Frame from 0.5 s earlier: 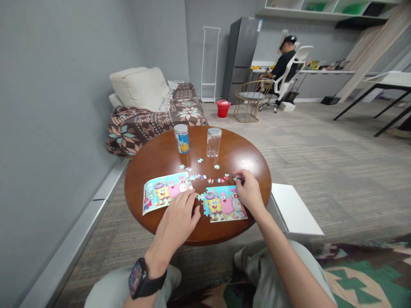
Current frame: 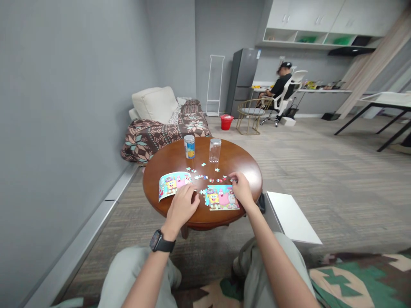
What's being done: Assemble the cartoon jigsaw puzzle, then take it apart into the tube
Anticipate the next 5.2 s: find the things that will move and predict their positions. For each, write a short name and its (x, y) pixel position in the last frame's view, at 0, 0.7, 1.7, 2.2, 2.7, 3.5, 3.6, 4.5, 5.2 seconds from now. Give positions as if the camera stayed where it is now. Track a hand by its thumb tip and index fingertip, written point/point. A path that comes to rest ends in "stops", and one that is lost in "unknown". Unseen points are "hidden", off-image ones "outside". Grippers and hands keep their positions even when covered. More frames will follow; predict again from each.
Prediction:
right hand: (235, 183)/(229, 177) (234, 182)/(228, 181) (232, 180)/(231, 178) (233, 182)/(231, 178) (230, 181)/(230, 179) (226, 183)/(228, 180) (225, 183)/(227, 181) (227, 180)/(227, 178) (228, 179)/(229, 176)

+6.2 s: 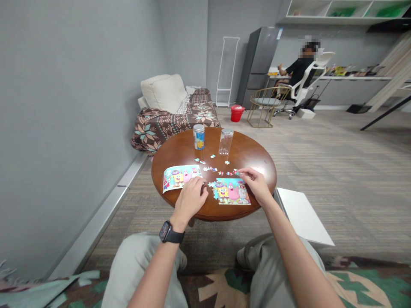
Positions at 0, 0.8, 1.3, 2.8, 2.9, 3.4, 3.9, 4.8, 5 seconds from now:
light blue jigsaw piece: (236, 171) (236, 171) (241, 174) stops

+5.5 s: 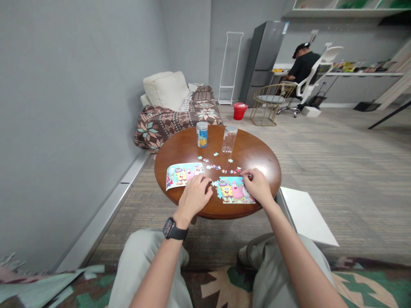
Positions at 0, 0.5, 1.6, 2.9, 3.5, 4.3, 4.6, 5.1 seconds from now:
turquoise and white jigsaw piece: (216, 154) (216, 154) (216, 154) (216, 154) (216, 154) (214, 154) (214, 158) (216, 162)
left hand: (209, 187)/(212, 183) (209, 187)/(212, 183) (208, 187)/(212, 184) (209, 187)/(213, 183) (209, 186)/(209, 174) stops
right hand: (246, 175)/(240, 176) (245, 175)/(240, 176) (246, 175)/(240, 176) (247, 175)/(241, 174) (251, 175)/(246, 171) (216, 156)/(213, 156) (216, 158)/(214, 159) (218, 164)/(215, 164)

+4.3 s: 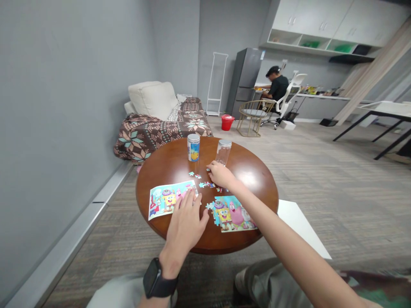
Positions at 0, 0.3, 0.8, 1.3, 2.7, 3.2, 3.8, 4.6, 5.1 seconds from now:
turquoise and white jigsaw piece: (208, 169) (208, 173) (210, 180) (213, 193) (211, 199) stops
left hand: (203, 208)/(202, 196) (204, 209)/(202, 196) (204, 209)/(202, 197) (205, 209)/(203, 197) (205, 211)/(210, 208) (205, 212)/(208, 199) (204, 211)/(206, 203) stops
right hand: (210, 172)/(207, 171) (210, 173)/(207, 174) (212, 180)/(209, 180) (215, 190)/(211, 189) (211, 193)/(211, 196) (229, 171)/(227, 175) (238, 174)/(235, 177) (236, 175)/(232, 178) (220, 185)/(213, 186)

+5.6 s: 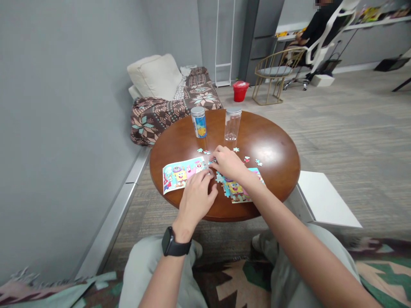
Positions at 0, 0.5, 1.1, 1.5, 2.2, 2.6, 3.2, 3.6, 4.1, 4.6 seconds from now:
light blue jigsaw piece: (259, 162) (259, 162) (259, 162) (259, 162) (259, 162) (259, 162) (259, 162) (259, 162) (258, 161) (248, 158)
pale blue jigsaw edge piece: (211, 161) (209, 163) (208, 162) (224, 165) (219, 172) stops
right hand: (210, 164)/(210, 163) (213, 167)/(206, 162) (214, 164)/(202, 160) (224, 166)/(219, 160) (222, 170)/(217, 171) (222, 171)/(218, 172) (222, 171)/(219, 171) (232, 157)/(224, 161) (256, 167)/(247, 158) (248, 160)/(242, 158)

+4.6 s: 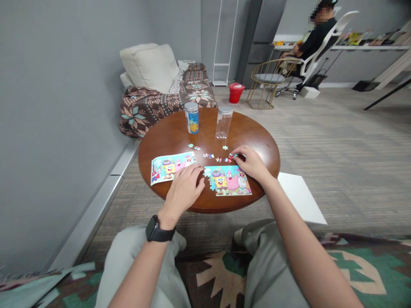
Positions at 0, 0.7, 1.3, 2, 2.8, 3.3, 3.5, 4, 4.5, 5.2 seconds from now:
right hand: (235, 158)/(231, 156) (239, 157)/(234, 152) (239, 158)/(233, 155) (234, 154)/(232, 151) (231, 157)/(230, 152) (230, 156)/(231, 153) (232, 153)/(232, 152) (230, 157)/(233, 156) (238, 145)/(231, 148) (235, 147)/(233, 155)

